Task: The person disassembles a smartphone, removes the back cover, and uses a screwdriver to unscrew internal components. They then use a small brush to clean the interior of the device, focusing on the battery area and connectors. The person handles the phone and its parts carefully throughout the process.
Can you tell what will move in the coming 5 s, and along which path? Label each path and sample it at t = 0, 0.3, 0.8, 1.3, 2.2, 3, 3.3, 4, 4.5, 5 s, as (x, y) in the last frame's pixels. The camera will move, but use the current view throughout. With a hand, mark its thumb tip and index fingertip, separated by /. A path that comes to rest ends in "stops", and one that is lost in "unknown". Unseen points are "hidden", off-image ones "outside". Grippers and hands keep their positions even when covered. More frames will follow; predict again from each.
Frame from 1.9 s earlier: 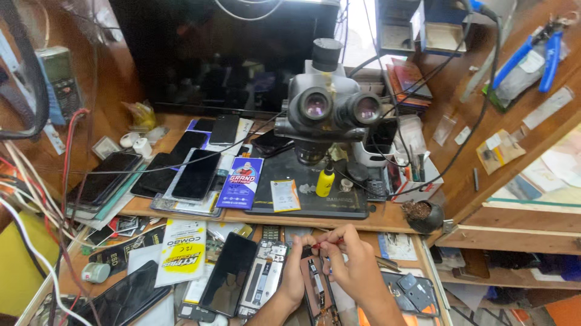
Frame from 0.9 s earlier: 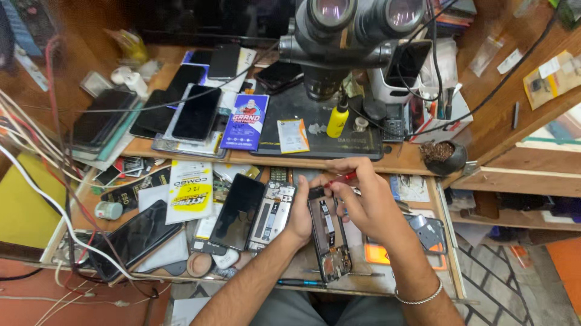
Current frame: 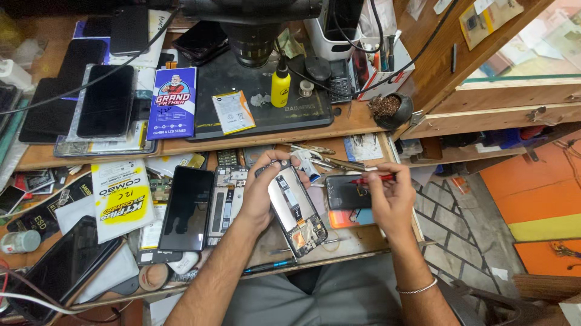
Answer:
opened smartphone chassis: (292, 208) (290, 212) (287, 213) (288, 217) (286, 216) (286, 212) (278, 209) (279, 209) (282, 212) (282, 213)
red precision screwdriver: (372, 179) (360, 177) (362, 177) (362, 173) (321, 166) (307, 165) (313, 163) (317, 159) (305, 157) (303, 159)
left hand: (280, 164)/(287, 157) (275, 165)/(281, 165) (273, 163)/(279, 167) (272, 163)/(277, 168) (280, 165)/(285, 171) (273, 162)/(279, 167) (245, 155)/(282, 150) (249, 155)/(288, 151) (248, 157)/(290, 154) (253, 159)/(288, 160)
right hand: (373, 175)/(380, 167) (357, 174)/(363, 166) (360, 174)/(364, 166) (366, 167)/(373, 160) (324, 164)/(332, 154) (308, 169)/(316, 161) (318, 163)/(326, 151) (315, 159)/(320, 148) (305, 167)/(306, 148) (301, 155)/(305, 149)

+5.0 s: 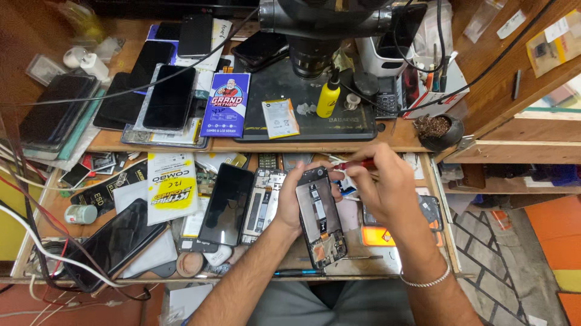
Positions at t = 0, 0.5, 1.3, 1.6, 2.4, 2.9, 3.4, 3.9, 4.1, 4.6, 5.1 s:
opened smartphone chassis: (320, 216) (321, 215) (319, 215) (318, 213) (322, 217) (318, 213) (320, 215) (315, 211) (306, 198) (311, 182) (324, 187)
red precision screwdriver: (354, 165) (347, 159) (349, 153) (341, 151) (349, 153) (331, 150) (324, 152) (374, 167) (362, 184) (335, 226) (335, 226)
left hand: (299, 159)/(332, 165) (302, 162)/(332, 167) (297, 160)/(328, 166) (292, 160)/(324, 163) (296, 157)/(330, 163) (292, 158)/(328, 163) (289, 158)/(326, 160) (281, 158)/(320, 150) (268, 156)/(299, 140) (269, 154)/(275, 127) (303, 209)/(301, 186)
right hand: (351, 161)/(358, 156) (347, 167)/(356, 155) (339, 160)/(351, 144) (342, 162)/(346, 145) (335, 151)/(349, 140) (327, 158)/(335, 147) (336, 157)/(347, 153) (375, 164)/(384, 153) (328, 213)/(327, 180) (355, 200)/(344, 181) (361, 169)/(357, 151)

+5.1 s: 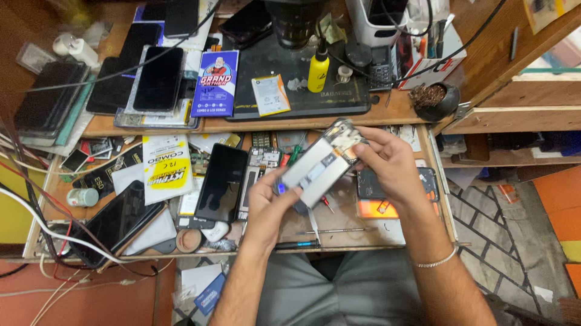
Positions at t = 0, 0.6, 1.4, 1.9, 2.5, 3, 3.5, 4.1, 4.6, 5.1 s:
opened smartphone chassis: (320, 166) (302, 209) (246, 184) (265, 172) (287, 184) (300, 188) (303, 188) (292, 181) (294, 182) (297, 180)
blue and white glue tube: (322, 151) (322, 151) (322, 151) (317, 168) (317, 157) (329, 155) (338, 145) (295, 157) (253, 162) (243, 161)
left hand: (299, 189)/(296, 166) (309, 196)/(312, 187) (224, 164)/(254, 145) (231, 147)/(285, 138) (264, 162)/(316, 159) (292, 175)/(327, 169) (292, 169)/(332, 166) (248, 156)/(309, 150) (251, 157)/(305, 150) (255, 157)/(309, 157)
right hand: (356, 146)/(352, 129) (319, 171)/(309, 159) (337, 183)/(333, 172) (342, 178)/(341, 165) (333, 180)/(325, 177) (337, 164)/(361, 147) (344, 156)/(343, 152) (327, 162)/(318, 146) (309, 158)/(299, 154) (307, 157)/(294, 153)

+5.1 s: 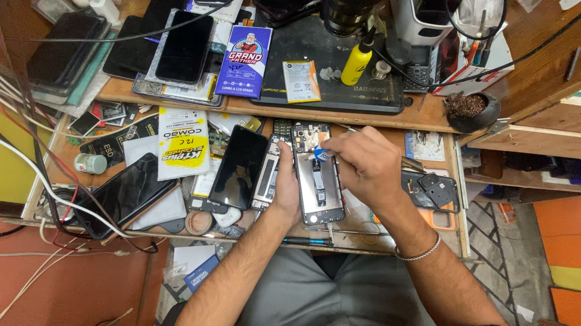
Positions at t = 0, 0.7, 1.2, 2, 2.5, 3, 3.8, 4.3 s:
blue and white glue tube: (324, 155) (324, 153) (318, 164) (317, 183) (342, 160) (344, 159) (342, 178) (347, 185)
left hand: (277, 143)/(332, 150) (280, 143)/(332, 148) (278, 140)/(332, 141) (269, 136)/(340, 141) (269, 139)/(338, 139) (270, 138)/(333, 136) (267, 138)/(330, 130) (264, 139)/(320, 126)
right hand: (339, 151)/(327, 146) (336, 149)/(327, 144) (333, 162)/(322, 156) (332, 181)/(318, 175) (361, 156)/(348, 152) (358, 154)/(348, 151) (361, 173)/(345, 169) (365, 181)/(355, 178)

